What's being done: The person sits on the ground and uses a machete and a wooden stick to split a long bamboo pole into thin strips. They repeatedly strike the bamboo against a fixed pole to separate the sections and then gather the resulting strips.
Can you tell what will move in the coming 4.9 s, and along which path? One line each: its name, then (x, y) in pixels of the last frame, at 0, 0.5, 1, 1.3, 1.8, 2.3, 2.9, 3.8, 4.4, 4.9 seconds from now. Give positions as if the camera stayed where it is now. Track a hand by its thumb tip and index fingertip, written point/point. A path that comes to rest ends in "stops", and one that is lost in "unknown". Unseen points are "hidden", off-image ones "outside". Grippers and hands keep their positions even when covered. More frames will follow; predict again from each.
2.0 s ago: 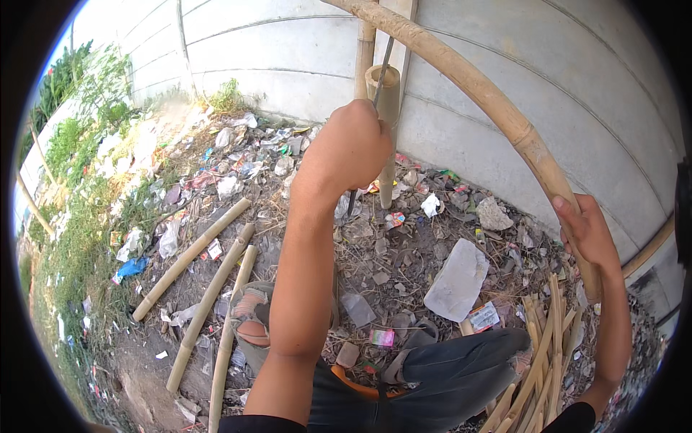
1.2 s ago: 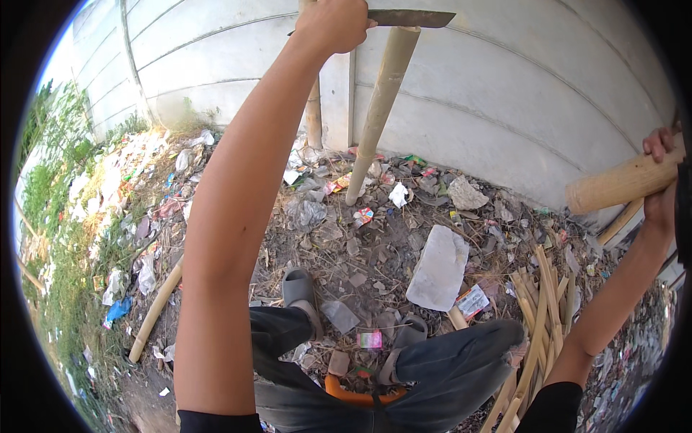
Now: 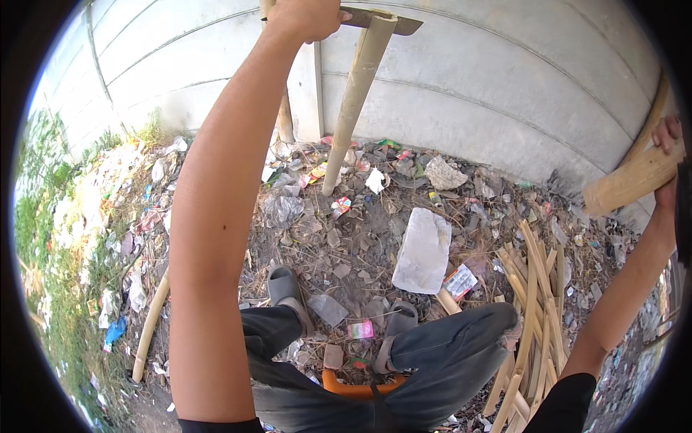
dark steel machete: (355, 17) (346, 28) (347, 31) (316, 40) (318, 35) (329, 52) (344, 72) (320, 92) (312, 79) (283, 98)
tan bamboo striking stick: (660, 157) (455, 142) (626, 141) (445, 134) (572, 109) (418, 143) (419, 164) (398, 161) (390, 150) (363, 155)
greenish hollow bamboo pole: (350, 108) (345, 116) (352, 115) (348, 118) (342, 114) (353, 118) (363, 129) (357, 139) (348, 132) (429, 211)
left hand: (342, 13)/(320, 14) (339, 21)/(323, 21) (351, 34)/(307, 33) (295, 45)/(280, 38) (274, 43)/(268, 43) (334, 48)/(301, 71) (333, 43)/(299, 72) (301, 68)/(277, 86) (304, 75)/(279, 69) (343, 167)/(310, 190)

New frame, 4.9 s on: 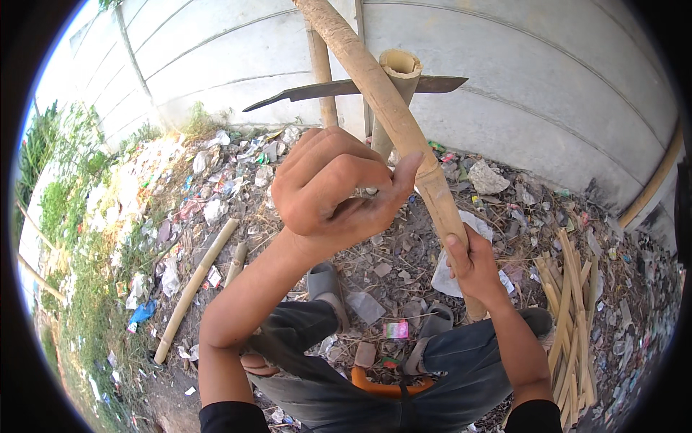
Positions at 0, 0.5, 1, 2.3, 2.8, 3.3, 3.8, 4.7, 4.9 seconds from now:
tan bamboo striking stick: (416, 152) (436, 153) (430, 155) (479, 135) (525, 121) (521, 154) (579, 196) (589, 191) (598, 189)
greenish hollow bamboo pole: (385, 130) (385, 130) (385, 130) (385, 130) (385, 130) (385, 130) (385, 130) (456, 176) (451, 173)
left hand: (407, 157)/(377, 176) (401, 155)/(360, 191) (401, 143)/(352, 155) (419, 155)/(401, 146) (442, 134)/(425, 116) (430, 251)/(428, 243) (442, 260)/(442, 248) (461, 231)/(465, 215) (459, 201)/(458, 181)
right hand: (448, 235)/(443, 233) (460, 230)/(450, 229) (457, 236)/(448, 233) (494, 193)/(483, 218) (526, 148)/(520, 167) (528, 183)/(533, 199) (570, 189)/(565, 197) (576, 203)/(575, 201) (583, 204)/(581, 199)

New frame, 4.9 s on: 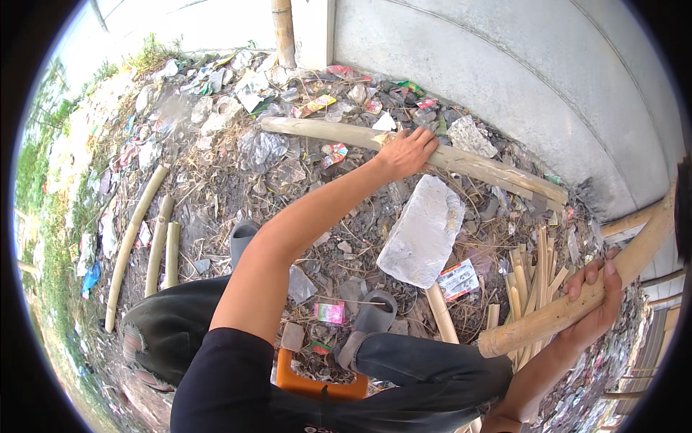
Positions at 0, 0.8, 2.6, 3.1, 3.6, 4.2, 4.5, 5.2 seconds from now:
dark steel machete: hidden outside hidden hidden (106, 16) (84, 75) (113, 31) outside
tan bamboo striking stick: (638, 251) (634, 106) hidden (493, 53) (596, 90) (670, 149) hidden (665, 250)
greenish hollow bamboo pole: (416, 149) (379, 47) (281, 29) (293, 53) (297, 58) (187, 97) (190, 84) (340, 54)
left hand: (429, 168)/(433, 141) (374, 89)/(363, 59) outside outside outside (121, 57)/(116, 77) outside unknown
right hand: (613, 264)/(608, 247) (585, 258)/(542, 240) unknown

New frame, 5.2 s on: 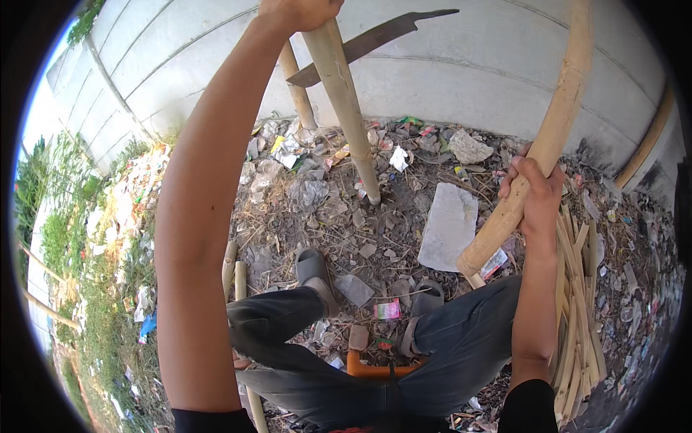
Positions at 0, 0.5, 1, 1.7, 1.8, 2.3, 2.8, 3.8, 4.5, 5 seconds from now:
dark steel machete: (368, 41) (352, 19) (366, 35) (341, 52) (326, 57) (365, 58) (353, 65) (325, 83) (429, 227) (419, 232)
tan bamboo striking stick: (560, 114) (621, 82) (467, 115) (454, 172) (464, 163) (490, 188) (478, 190) (456, 195) (448, 198) (446, 207)
greenish hollow bamboo pole: (346, 108) (344, 90) (352, 93) (342, 98) (325, 97) hidden hidden (311, 99) (418, 212) (405, 215)
left hand: outside outside outside outside outside outside (384, 149)/(399, 131) (285, 2)/outside (398, 303)/(407, 285) (382, 298)/(395, 294)
right hand: (516, 157)/(517, 155) (612, 46)/(588, 57) (486, 172)/(484, 193) (458, 231)/(448, 251) (464, 223)/(453, 245) (481, 238)/(469, 249) (461, 242)/(452, 256) (435, 250)/(434, 258) (427, 253)/(426, 261) (427, 254)/(426, 263)

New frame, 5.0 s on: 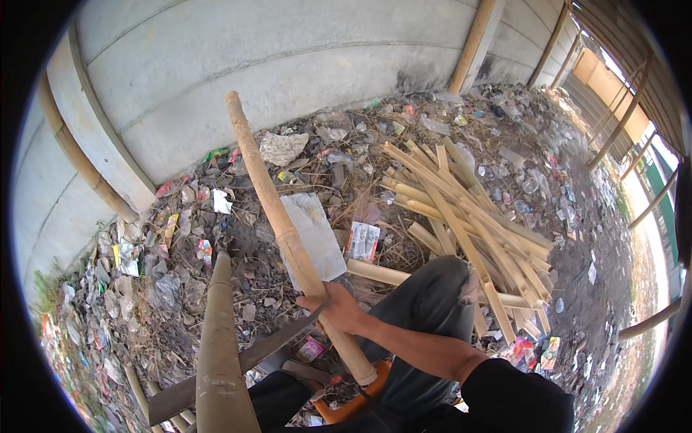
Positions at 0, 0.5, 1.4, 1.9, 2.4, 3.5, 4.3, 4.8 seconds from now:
dark steel machete: (247, 359) (247, 361) (209, 354) (173, 352) (132, 383) (80, 211) (76, 213) (66, 231)
tan bamboo striking stick: (288, 238) (287, 238) (287, 240) (288, 241) (285, 241) (390, 2) (637, 82) (332, 69)
greenish hollow bamboo pole: (217, 352) (219, 354) (187, 364) (158, 361) (107, 365) (101, 222) (102, 223) (102, 229)
left hand: outside outside outside (165, 400)/(181, 406) (145, 423)/(104, 378) unknown
right hand: (299, 300)/(306, 304) (299, 299)/(306, 304) (305, 300)/(308, 300) (303, 298)/(311, 303) (305, 296)/(313, 298) (335, 189)/(318, 199) unknown

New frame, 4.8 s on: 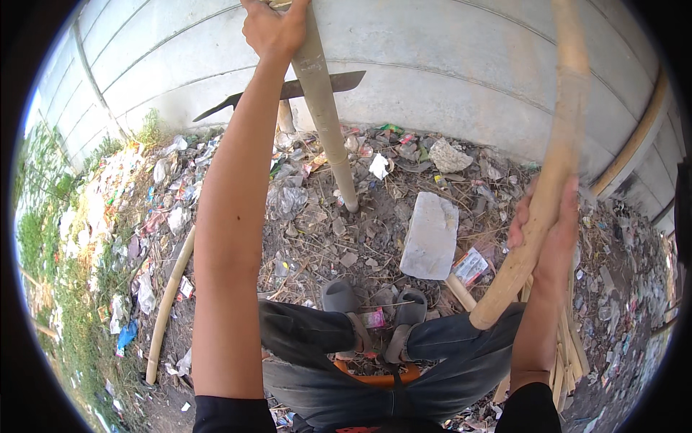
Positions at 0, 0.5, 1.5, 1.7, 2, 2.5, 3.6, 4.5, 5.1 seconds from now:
dark steel machete: (285, 90) (278, 84) (355, 52) (368, 59) (370, 60) (365, 80) (370, 81) (370, 101) (381, 163)
tan bamboo striking stick: (567, 141) (420, 213) (498, 192) (586, 145) (469, 137) (630, 166) (508, 159) (538, 159) (533, 166)
greenish hollow bamboo pole: (323, 114) (323, 114) (352, 105) (357, 104) (356, 108) (336, 108) (344, 111) (353, 109) (389, 111)
left hand: outside outside outside outside outside (290, 2)/outside outside (358, 17)/outside (431, 26)/outside
right hand: (573, 182)/(532, 197) (441, 263)/(431, 283) (490, 265)/(470, 273) (574, 209)/(531, 216) (477, 208)/(468, 217) (605, 219)/(566, 219) (479, 240)/(474, 240) (527, 242)/(488, 251) (510, 249)/(484, 255)

